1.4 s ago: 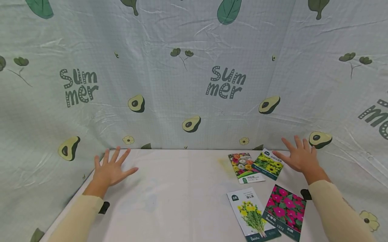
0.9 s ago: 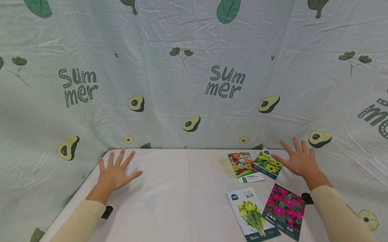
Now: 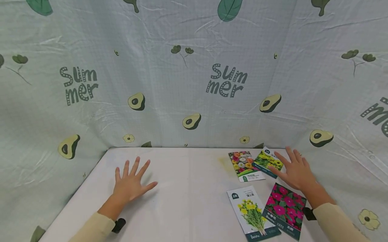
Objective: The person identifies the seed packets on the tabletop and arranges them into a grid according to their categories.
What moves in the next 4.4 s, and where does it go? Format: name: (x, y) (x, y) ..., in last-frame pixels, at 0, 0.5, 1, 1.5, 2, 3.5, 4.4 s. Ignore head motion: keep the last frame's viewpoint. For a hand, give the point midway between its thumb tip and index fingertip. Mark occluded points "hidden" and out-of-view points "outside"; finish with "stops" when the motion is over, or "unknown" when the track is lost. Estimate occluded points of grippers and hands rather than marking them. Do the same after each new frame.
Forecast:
left hand: (151, 171) (164, 179) (178, 185) (195, 189) (214, 196) (250, 210) (262, 213)
right hand: (270, 161) (267, 171) (267, 180) (268, 185) (269, 188) (271, 198) (270, 199)

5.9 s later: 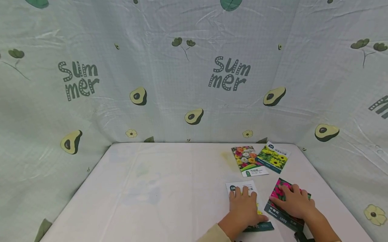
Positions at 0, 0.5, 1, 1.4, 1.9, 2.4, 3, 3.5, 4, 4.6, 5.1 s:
white seed packet with yellow dandelions: (248, 206) (245, 205) (240, 205) (236, 205) (229, 206) (223, 206) (216, 208) (211, 209) (207, 209) (200, 209) (195, 209)
left hand: (260, 208) (259, 208) (255, 209) (251, 210) (243, 210) (236, 210) (230, 211) (223, 211) (220, 212) (213, 211) (208, 211)

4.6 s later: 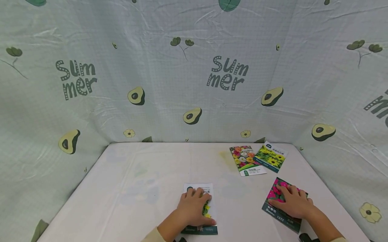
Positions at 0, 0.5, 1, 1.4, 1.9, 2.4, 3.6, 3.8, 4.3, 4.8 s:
white seed packet with yellow dandelions: (199, 208) (194, 208) (191, 208) (189, 208) (184, 208) (182, 208) (176, 207) stops
left hand: (212, 210) (207, 210) (204, 210) (201, 210) (197, 210) (195, 210) (189, 209) stops

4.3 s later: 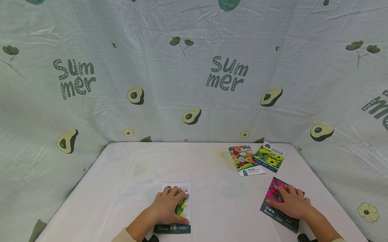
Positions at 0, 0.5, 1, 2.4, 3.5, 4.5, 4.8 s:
dark seed packet with magenta flowers: (283, 204) (280, 204) (278, 204) (272, 205) (265, 205) (259, 204) (258, 204)
right hand: (269, 196) (266, 197) (264, 197) (257, 199) (249, 199) (243, 199) (241, 199)

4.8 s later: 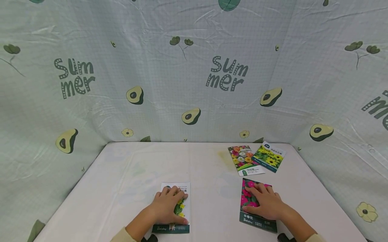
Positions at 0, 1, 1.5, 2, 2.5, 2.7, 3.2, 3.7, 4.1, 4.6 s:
dark seed packet with magenta flowers: (258, 204) (253, 204) (251, 204) (247, 203) (244, 203) (243, 203) (240, 203) (236, 203) (234, 203) (232, 204)
right hand: (241, 199) (237, 200) (234, 200) (231, 200) (228, 200) (226, 200) (223, 200) (220, 201) (218, 202) (216, 203)

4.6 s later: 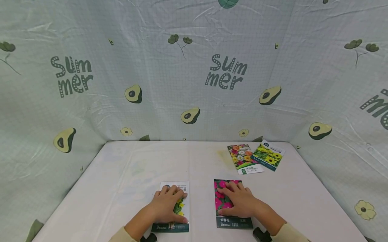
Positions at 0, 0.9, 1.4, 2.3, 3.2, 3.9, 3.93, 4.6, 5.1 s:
dark seed packet with magenta flowers: (231, 203) (227, 203) (224, 204) (221, 205) (218, 204) stops
right hand: (215, 202) (211, 203) (208, 203) (204, 204) (201, 204) (199, 204) stops

